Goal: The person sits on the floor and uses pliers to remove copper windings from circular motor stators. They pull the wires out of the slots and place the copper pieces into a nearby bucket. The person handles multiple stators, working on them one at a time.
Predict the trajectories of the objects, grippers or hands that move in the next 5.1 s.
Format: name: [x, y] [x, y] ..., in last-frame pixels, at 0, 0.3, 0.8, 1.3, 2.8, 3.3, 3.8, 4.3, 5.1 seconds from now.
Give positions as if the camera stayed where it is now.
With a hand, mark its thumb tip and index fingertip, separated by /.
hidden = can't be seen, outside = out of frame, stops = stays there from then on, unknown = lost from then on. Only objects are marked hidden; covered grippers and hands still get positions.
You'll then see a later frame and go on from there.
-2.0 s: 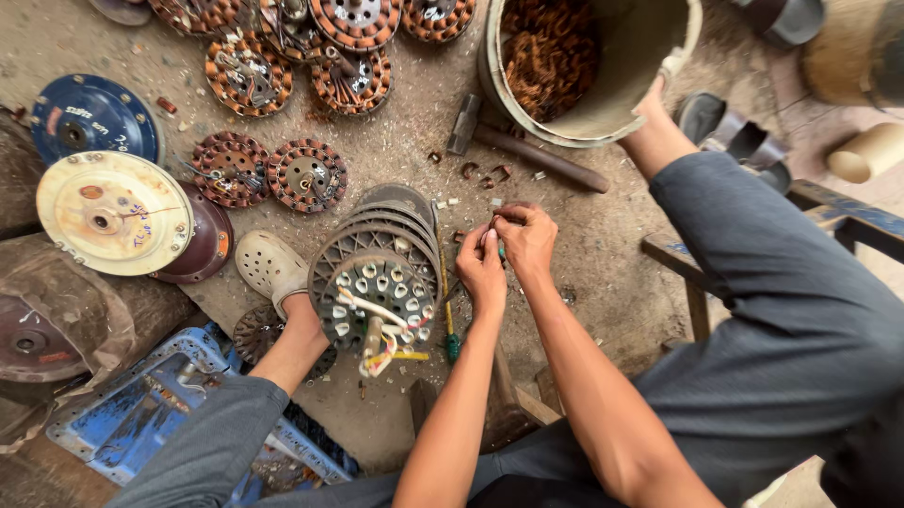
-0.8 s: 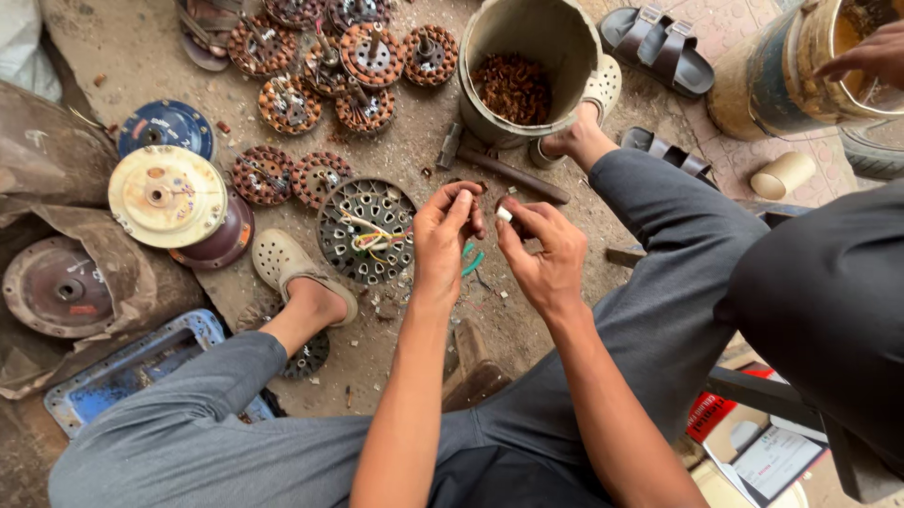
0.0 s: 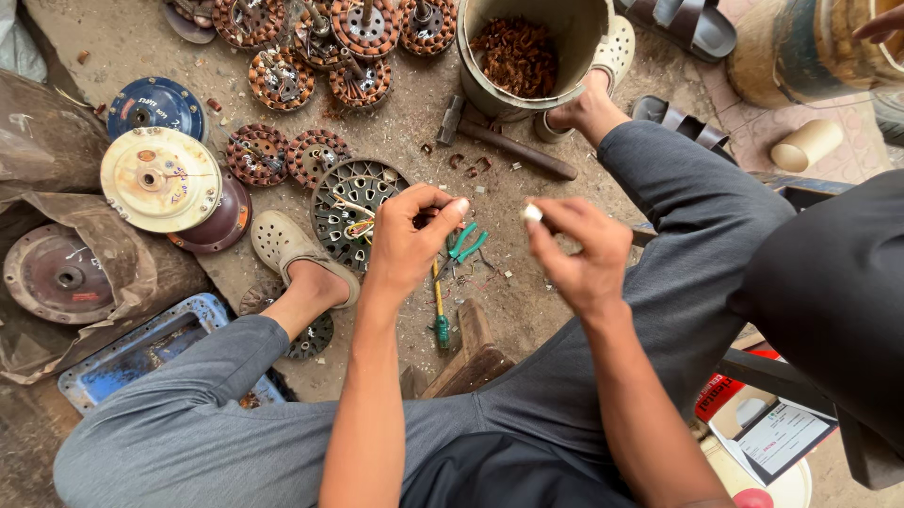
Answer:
small copper coil piece: [441, 214] [487, 175] hidden hidden hidden hidden hidden hidden hidden
small copper coil piece: hidden hidden [493, 213] [461, 235] [491, 191] [543, 67] hidden hidden hidden
left hand: [466, 205]/[463, 212] [504, 176]/[495, 184] [472, 177]/[471, 167] [455, 239]/[449, 226] [492, 192]/[481, 181] [459, 112]/[458, 94] [416, 135]/[410, 124] [408, 178]/[412, 179] [426, 168]/[434, 156]
right hand: [523, 224]/[524, 202] [504, 295]/[508, 246] [489, 221]/[488, 211] [471, 247]/[468, 239] [498, 199]/[498, 193] [544, 76]/[544, 75] [458, 175]/[470, 169] [486, 186]/[482, 178] [506, 164]/[509, 155]

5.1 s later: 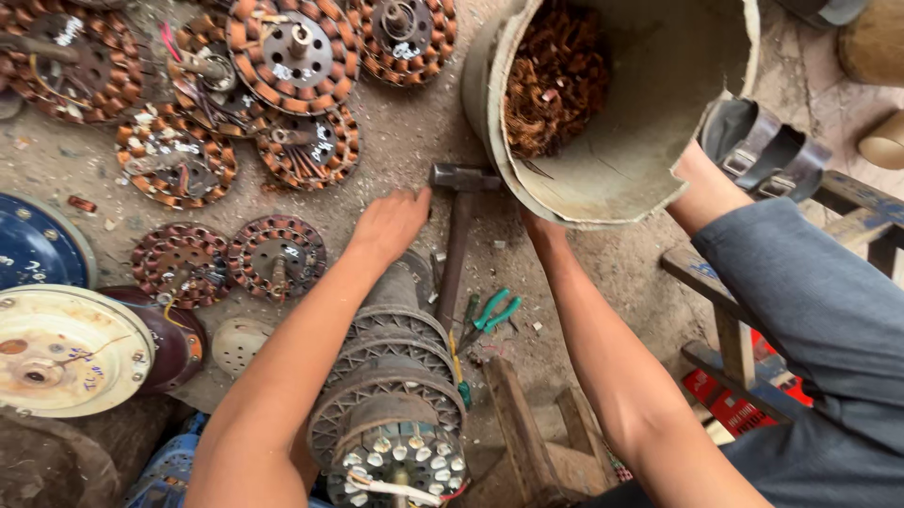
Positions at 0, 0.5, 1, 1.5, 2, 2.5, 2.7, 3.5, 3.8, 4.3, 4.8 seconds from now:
small copper coil piece: [415, 207] [408, 208] [328, 281] hidden hidden hidden hidden hidden hidden hidden hidden
left hand: [414, 209]/[420, 190] [409, 212]/[411, 212] [323, 262]/[328, 278] [583, 216]/[558, 156] [292, 487]/[300, 449] outside outside outside outside outside outside
right hand: [519, 173]/[521, 154] [513, 183]/[520, 157] [533, 209]/[537, 201] [647, 263]/[669, 240] [534, 311]/[528, 311] [544, 289]/[544, 292] [514, 315]/[520, 314] [476, 332]/[488, 316] [672, 422]/[664, 416] [533, 296]/[536, 275] [464, 404]/[445, 382]

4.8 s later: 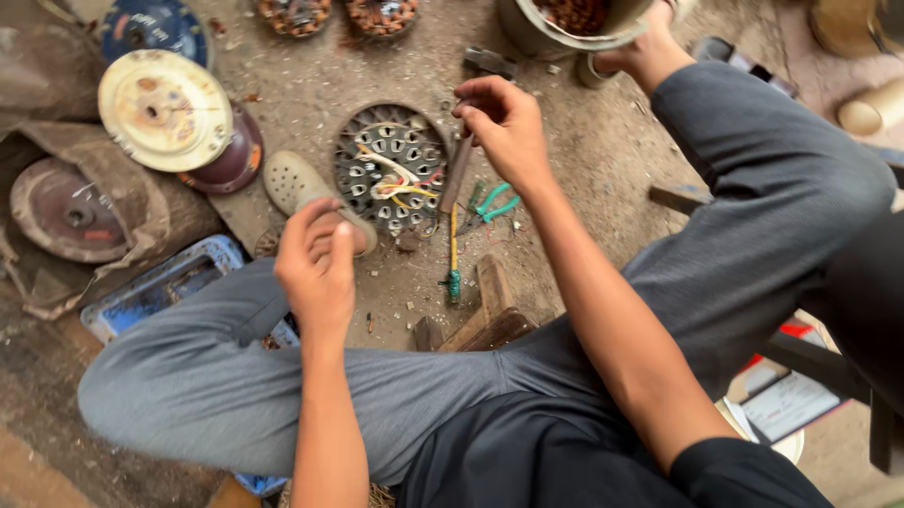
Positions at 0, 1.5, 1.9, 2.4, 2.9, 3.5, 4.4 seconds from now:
dark slotted stator with shaft: [391, 169] [407, 175] [411, 167] [398, 169] [400, 168] [403, 176] [407, 171]
yellow wire: [410, 190] [410, 190] [410, 190] [421, 178] [441, 162] hidden hidden
white sleeved wire: [388, 165] [450, 197] [452, 211] [439, 210] [424, 208] [424, 208] [412, 199]
left hand: [344, 230]/[328, 206] [420, 224]/[380, 168] [413, 222]/[390, 170] [416, 193]/[402, 165] [402, 187]/[395, 159] [381, 184]/[378, 162] [426, 193]/[426, 207]
right hand: [469, 119]/[460, 100] [436, 209]/[444, 199] [478, 215]/[481, 189] [418, 195]/[419, 171] [410, 183]/[411, 167] [422, 192]/[416, 178] [424, 191]/[418, 171]

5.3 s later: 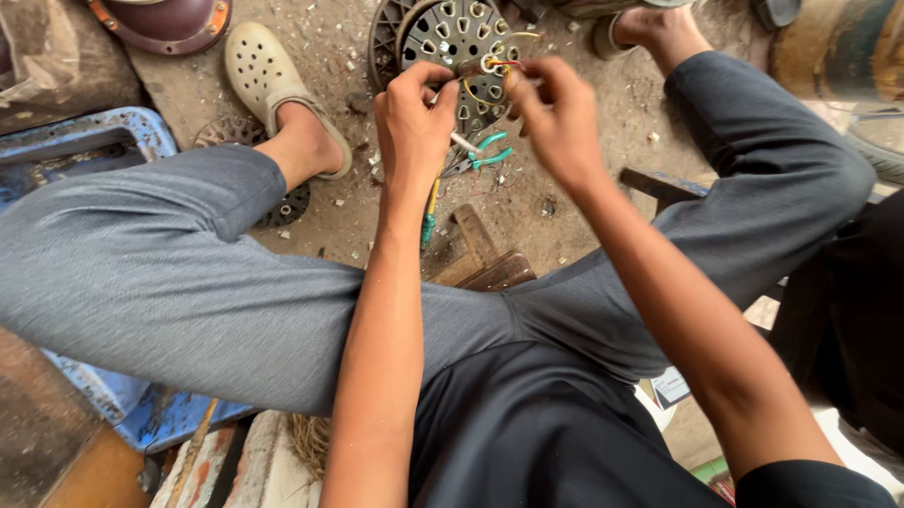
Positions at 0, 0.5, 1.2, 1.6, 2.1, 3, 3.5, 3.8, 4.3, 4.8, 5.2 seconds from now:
dark slotted stator with shaft: [459, 54] [458, 61] [468, 84] [480, 56] [478, 56] [462, 76] stops
yellow wire: [480, 93] [518, 71] [516, 95] [522, 62] [482, 24] [486, 71] [489, 74] [579, 114] [513, 142] stops
thin red wire: [510, 63] hidden hidden [509, 76] [493, 32] hidden hidden hidden hidden hidden [503, 89]
white sleeved wire: [463, 143] hidden hidden hidden [573, 21] outside outside stops
left hand: [452, 82]/[447, 74] [444, 83]/[417, 33] [448, 63]/outside [505, 78]/[517, 38] [486, 68]/[473, 37] outside/[407, 4] outside outside outside outside/[419, 10] outside/[426, 9]
right hand: [506, 75]/[511, 64] [497, 107]/[494, 103] [508, 119]/[504, 114] [522, 86]/[510, 74] [506, 70]/[514, 78] [516, 54]/[524, 45] [568, 77]/[567, 68] [602, 128]/[604, 127] [542, 105]/[546, 55] [514, 73]/[525, 77] [530, 99]/[528, 87]

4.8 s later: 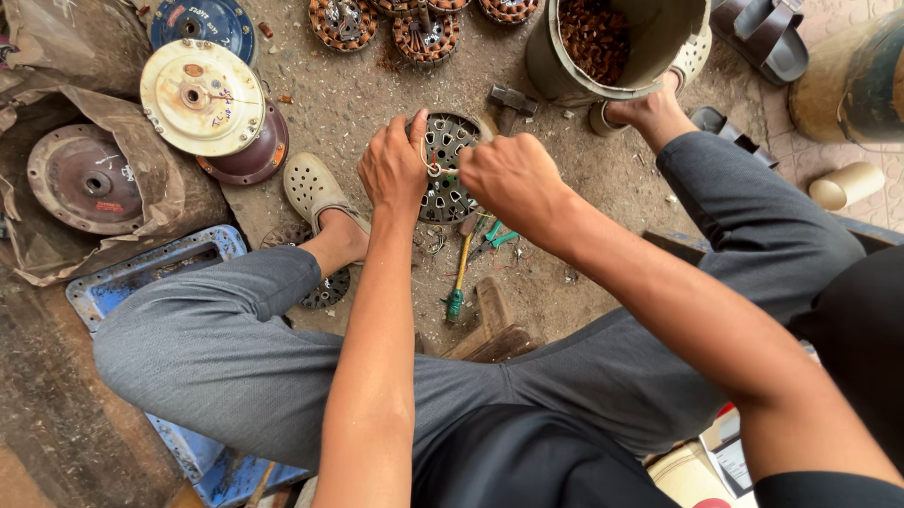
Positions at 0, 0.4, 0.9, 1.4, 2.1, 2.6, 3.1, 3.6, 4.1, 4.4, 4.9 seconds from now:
dark slotted stator with shaft: [441, 169] [446, 171] [451, 175] [448, 178] [449, 174] [444, 171] [447, 171] [438, 157] [445, 161] [441, 152] [445, 151]
green-handled pliers: [493, 238] [493, 238] [493, 238] [493, 238] [493, 238] [493, 238] [493, 238] [493, 238] [492, 234] [503, 232] [521, 229]
thin red wire: hidden [474, 183] [476, 216] hidden hidden hidden hidden hidden hidden hidden hidden
white sleeved wire: [473, 144] [473, 144] [473, 144] [473, 144] [533, 221] hidden hidden hidden hidden hidden hidden
left hand: [421, 115]/[406, 130] [430, 113]/[413, 127] [438, 119]/[416, 129] [436, 120]/[413, 133] [438, 116]/[416, 133] [429, 115]/[408, 130] [388, 125]/[385, 116] [418, 161]/[408, 130] [443, 193]/[399, 119] [451, 193]/[397, 120] [446, 194]/[417, 123]
right hand: [479, 172]/[489, 172] [499, 187]/[496, 178] [519, 228]/[524, 227] [525, 193]/[535, 171] [548, 218]/[555, 214] [522, 248]/[523, 221] [456, 186]/[458, 151] [450, 169]/[469, 161] [510, 241]/[500, 223] [504, 235]/[501, 225] [517, 236]/[519, 234]

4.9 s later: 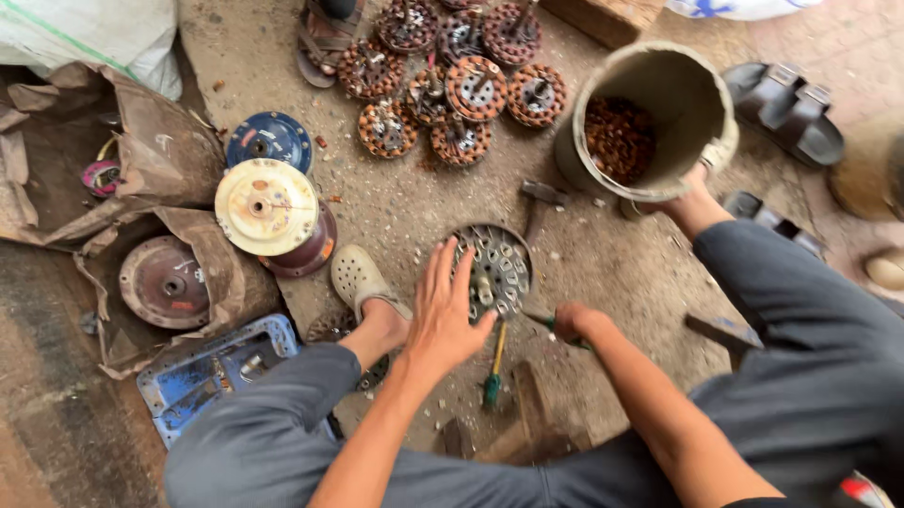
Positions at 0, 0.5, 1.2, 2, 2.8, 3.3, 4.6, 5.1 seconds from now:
green-handled pliers: [559, 327] [578, 290] [555, 319] [538, 311] [606, 347] [558, 289] [571, 352] [560, 291]
left hand: [488, 314]/[463, 250] [463, 295]/[454, 253] [474, 309]/[461, 253] [489, 314]/[479, 246] stops
right hand: [555, 331]/[557, 328] [578, 332]/[559, 290] [553, 348]/[524, 306] [561, 338]/[552, 286] [610, 368]/[609, 341] [576, 291]/[564, 254] [577, 390]/[545, 360] [597, 318]/[564, 270]

